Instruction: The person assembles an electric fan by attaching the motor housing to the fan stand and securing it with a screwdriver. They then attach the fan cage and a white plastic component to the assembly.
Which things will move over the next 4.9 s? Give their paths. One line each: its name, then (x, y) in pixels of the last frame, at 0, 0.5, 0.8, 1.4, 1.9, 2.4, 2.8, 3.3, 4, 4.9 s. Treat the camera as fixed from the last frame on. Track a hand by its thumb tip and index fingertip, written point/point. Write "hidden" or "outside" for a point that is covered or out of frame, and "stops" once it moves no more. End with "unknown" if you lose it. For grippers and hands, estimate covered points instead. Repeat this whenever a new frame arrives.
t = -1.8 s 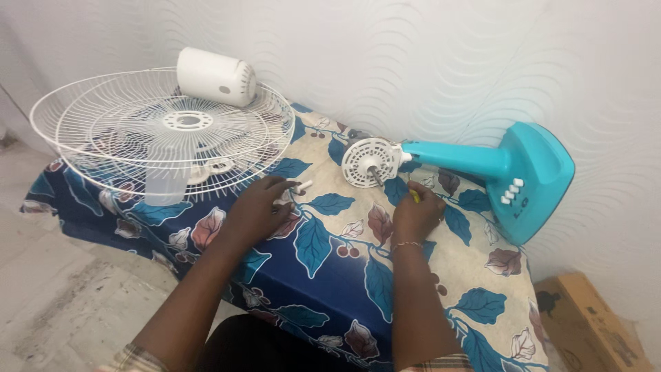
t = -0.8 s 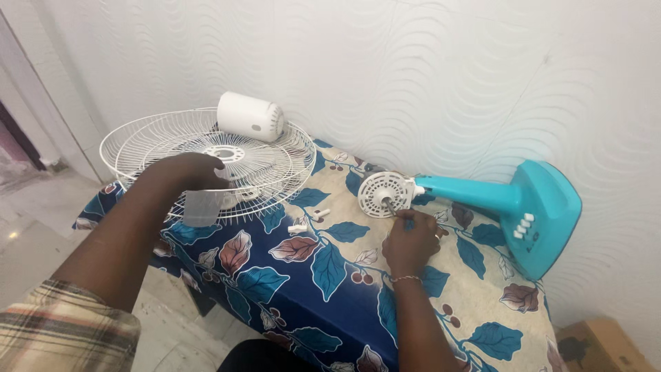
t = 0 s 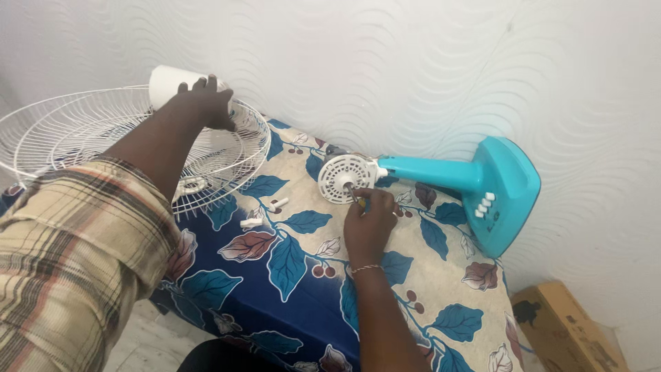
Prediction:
white plastic motor cover: (186, 90) (194, 86) (193, 88) (197, 89) (192, 81) (183, 87) (173, 76) (168, 77) (176, 99) (320, 94)
left hand: (235, 132)/(231, 92) (233, 138)/(234, 97) (234, 140)/(232, 98) (230, 144)/(234, 116) (225, 126)/(230, 102) (208, 117)/(208, 95) (182, 98)/(176, 74) (188, 113)/(174, 73) (190, 112)/(150, 67) (329, 136)/(274, 86)
right hand: (360, 205)/(358, 195) (358, 203)/(357, 194) (357, 205)/(357, 194) (357, 207)/(356, 192) (357, 204)/(357, 192) (355, 204)/(357, 194) (354, 204)/(356, 194) (353, 200)/(354, 190) (354, 200)/(355, 191) (350, 195)/(357, 194)

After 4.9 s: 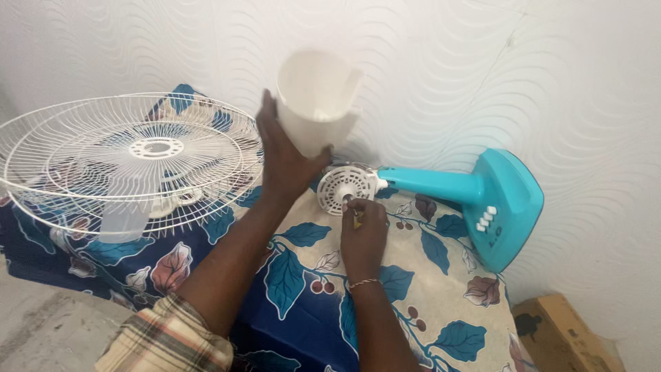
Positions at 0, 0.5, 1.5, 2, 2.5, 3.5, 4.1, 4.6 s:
white plastic motor cover: (316, 105) (306, 130) (306, 133) (308, 132) (309, 136) (309, 133) (304, 134) (297, 129)
left hand: (325, 147)/(268, 95) (321, 168)/(271, 124) (315, 164)/(273, 123) (316, 165)/(274, 121) (314, 166)/(276, 122) (312, 167)/(276, 124) (310, 168)/(274, 128) (304, 165)/(270, 126)
right hand: (346, 207)/(353, 206) (350, 207)/(355, 202) (394, 165)/(372, 147) (366, 209)/(345, 195) (357, 204)/(349, 192) (349, 174)/(343, 168) (341, 195)/(338, 190) (349, 222)/(344, 218)

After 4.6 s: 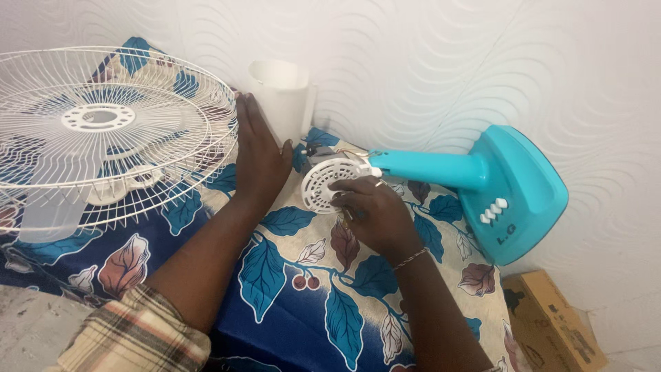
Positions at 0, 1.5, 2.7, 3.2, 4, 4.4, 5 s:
left hand: (289, 144)/(248, 97) (347, 151)/(345, 144) (354, 154)/(354, 148) (355, 156)/(352, 150) (340, 144)/(336, 151) (334, 145)/(338, 152) (342, 161)/(341, 149)
right hand: (341, 211)/(336, 207) (351, 201)/(338, 203) (396, 158)/(390, 148) (376, 155)/(385, 139) (381, 161)/(395, 153) (389, 160)/(395, 155) (389, 159)/(392, 161)

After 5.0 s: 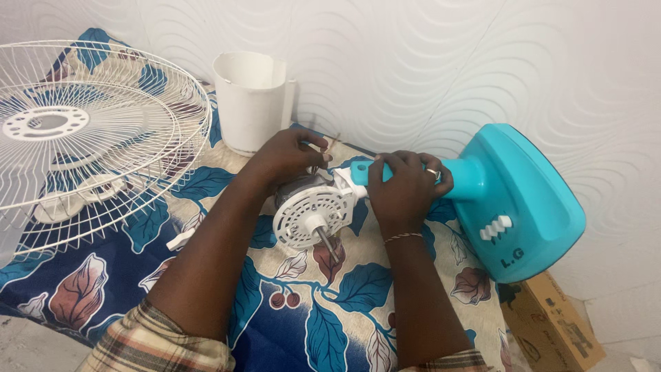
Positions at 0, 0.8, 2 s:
teal fan stand with motor: (452, 179) (430, 177) (415, 186)
left hand: (327, 162)/(327, 147) (324, 157)/(322, 162) (274, 140)/(277, 140)
right hand: (380, 158)/(383, 161) (474, 146)/(471, 134) (439, 302)/(489, 272)

